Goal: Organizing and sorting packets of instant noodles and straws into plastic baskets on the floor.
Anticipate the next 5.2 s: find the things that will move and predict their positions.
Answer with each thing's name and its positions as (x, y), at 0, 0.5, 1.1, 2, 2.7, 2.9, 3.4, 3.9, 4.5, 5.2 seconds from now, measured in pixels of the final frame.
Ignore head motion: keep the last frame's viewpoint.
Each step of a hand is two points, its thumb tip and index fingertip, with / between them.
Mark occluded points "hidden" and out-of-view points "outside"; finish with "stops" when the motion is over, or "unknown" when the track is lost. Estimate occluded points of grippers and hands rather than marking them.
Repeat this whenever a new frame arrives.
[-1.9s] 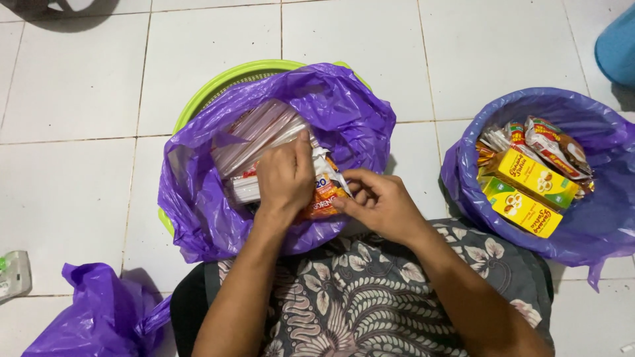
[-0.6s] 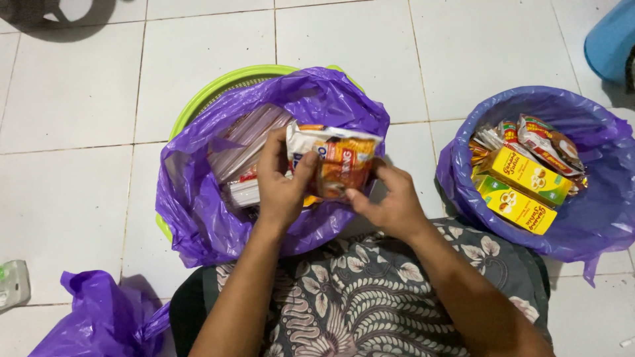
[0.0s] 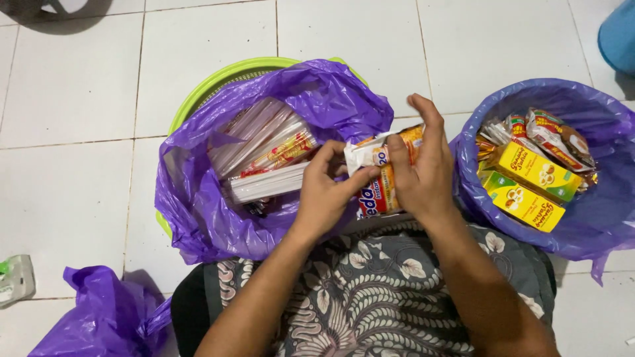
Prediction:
orange and white Sedaap noodle packet: (385, 174) (389, 157) (353, 109) (373, 127) (372, 129) (373, 129) (355, 142) (350, 141) (372, 155) (376, 189)
left hand: (375, 172)/(360, 159) (370, 173)/(360, 142) (337, 141)/(319, 111) (356, 158)/(338, 119) (354, 161)/(338, 123) (354, 161)/(337, 124) (328, 137)/(331, 124) (329, 142)/(329, 131) (355, 227)/(343, 187) (389, 279)/(365, 231)
right hand: (392, 136)/(420, 100) (404, 123)/(406, 122) (374, 138)/(385, 109) (376, 137)/(377, 121) (375, 143)/(376, 126) (375, 143)/(377, 126) (362, 155)/(368, 138) (361, 158)/(360, 140) (405, 225)/(390, 192) (465, 276)/(479, 211)

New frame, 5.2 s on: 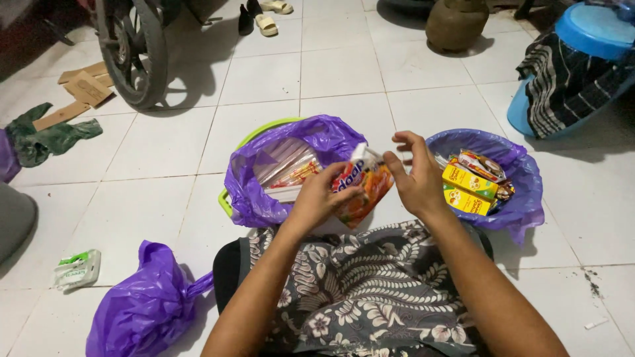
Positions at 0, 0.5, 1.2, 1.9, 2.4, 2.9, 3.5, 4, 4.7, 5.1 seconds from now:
orange and white Sedaap noodle packet: (362, 184) (371, 194) (454, 171) (465, 169) (481, 162) stops
pack of white straws: (284, 194) (284, 194) (284, 194) (284, 194) (284, 194) (284, 194) (295, 172) (309, 162) (350, 151) (349, 143)
left hand: (357, 183)/(344, 163) (386, 191)/(375, 159) (456, 136)/(444, 132) (452, 148)/(451, 122) (373, 136)/(368, 111) (279, 138)/(270, 120) (272, 145)/(269, 130) (265, 132)/(263, 122) (322, 154)/(319, 127) (324, 136)/(320, 104)
right hand: (386, 153)/(398, 136) (384, 158)/(390, 170) (483, 139)/(491, 140) (484, 142)/(501, 132) (412, 131)/(427, 111) (303, 139)/(308, 114) (301, 181)/(293, 159) (297, 165)/(294, 154) (335, 153)/(340, 143) (343, 140)/(348, 136)

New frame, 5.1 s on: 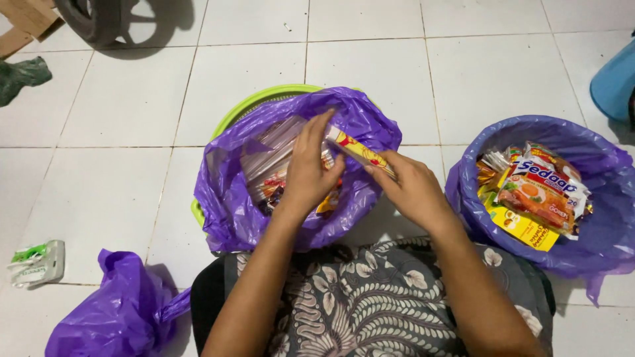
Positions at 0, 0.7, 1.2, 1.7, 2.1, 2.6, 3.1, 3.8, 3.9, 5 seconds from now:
pack of white straws: (377, 164) (365, 157) (357, 157) (314, 138) (321, 188) (338, 182) (358, 172) (355, 173) (357, 171) (387, 178)
left hand: (344, 160)/(342, 117) (359, 157)/(354, 161) (356, 157)/(356, 161) (316, 138)/(309, 142) (342, 184)/(342, 176) (335, 184)/(328, 174) (334, 182)/(319, 147) (315, 142)/(319, 153) (317, 139)/(319, 152) (361, 172)/(347, 164)
right hand: (371, 170)/(378, 160) (375, 163)/(381, 152) (362, 176)/(363, 160) (370, 169)/(375, 158) (355, 195)/(349, 149) (378, 190)/(386, 186) (380, 183)/(393, 181) (374, 189)/(382, 179) (374, 191)/(387, 179) (374, 184)/(384, 170)

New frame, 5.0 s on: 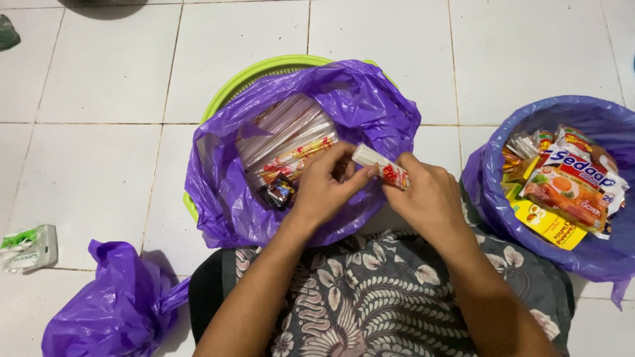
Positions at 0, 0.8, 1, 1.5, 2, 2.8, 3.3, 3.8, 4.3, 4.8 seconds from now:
pack of white straws: (402, 178) (383, 182) (379, 180) (382, 169) (394, 161) (369, 193) (371, 194) (387, 190) (374, 188) (372, 185)
left hand: (374, 171)/(357, 160) (365, 160)/(363, 148) (362, 163)/(365, 152) (378, 180)/(376, 168) (380, 177)/(376, 156) (365, 199)/(375, 181) (369, 217)/(349, 195) (384, 169)/(364, 180) (368, 162)/(347, 186) (359, 161)/(337, 187)
right hand: (386, 183)/(398, 167) (379, 174)/(394, 178) (384, 166)/(388, 169) (394, 159)/(398, 159) (391, 162)/(392, 161) (373, 163)/(381, 155) (387, 164)/(396, 189) (397, 165)/(406, 186) (385, 174)/(396, 182) (380, 186)/(380, 167)

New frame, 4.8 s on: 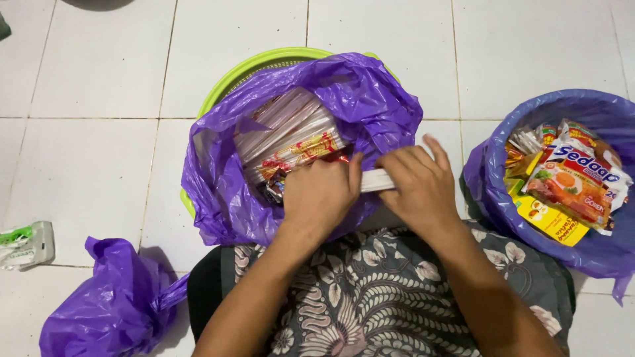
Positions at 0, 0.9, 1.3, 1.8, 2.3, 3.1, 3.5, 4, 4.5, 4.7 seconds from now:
pack of white straws: (373, 180) (374, 163) (363, 163) (390, 182) (391, 177) (378, 177) (384, 173) (384, 170) (385, 165) (379, 188)
left hand: (360, 156)/(337, 183) (358, 155)/(351, 162) (350, 145)/(356, 168) (382, 178)/(389, 184) (374, 165)/(377, 166) (378, 178)/(374, 176) (387, 189)/(376, 156) (381, 174)/(375, 156) (367, 180)/(378, 148) (375, 188)/(376, 176)
right hand: (382, 181)/(381, 162) (392, 176)/(395, 169) (376, 187)/(388, 170) (396, 158)/(396, 178) (391, 157)/(400, 187) (385, 162)/(380, 172) (388, 163)/(386, 166) (386, 162)/(397, 170) (399, 157)/(406, 151) (379, 173)/(385, 155)

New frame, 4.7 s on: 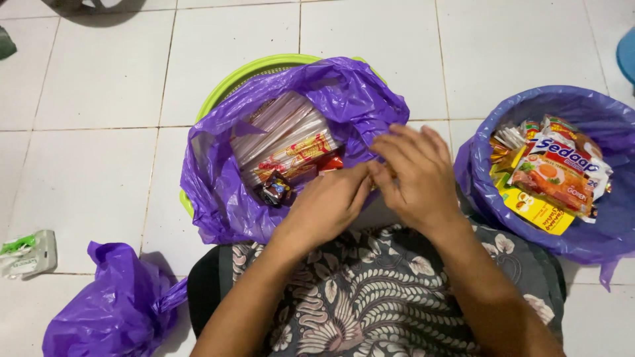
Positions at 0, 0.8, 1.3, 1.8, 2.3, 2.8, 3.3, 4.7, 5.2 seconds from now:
pack of white straws: (372, 178) (453, 214) (537, 169) (570, 133) (565, 134) (562, 125) stops
clear pack of straws with red and yellow print: (273, 127) (273, 127) (273, 127) (273, 127) (273, 127) (273, 127) (273, 127) (275, 128) (279, 139)
left hand: (368, 179)/(369, 169) (462, 234)/(432, 215) (494, 171)/(516, 154) (532, 119)/(548, 108) (522, 132)/(537, 115) (461, 151)/(470, 125) (307, 153)/(300, 126) (243, 127)/(234, 111) (275, 155)/(260, 129)
right hand: (370, 162)/(375, 146) (487, 197)/(491, 213) (591, 197)/(593, 176) (625, 154)/(633, 140) (627, 152)/(632, 139) (576, 163)/(609, 132) (408, 156)/(423, 116) (295, 149)/(271, 133) (305, 154)/(301, 131)

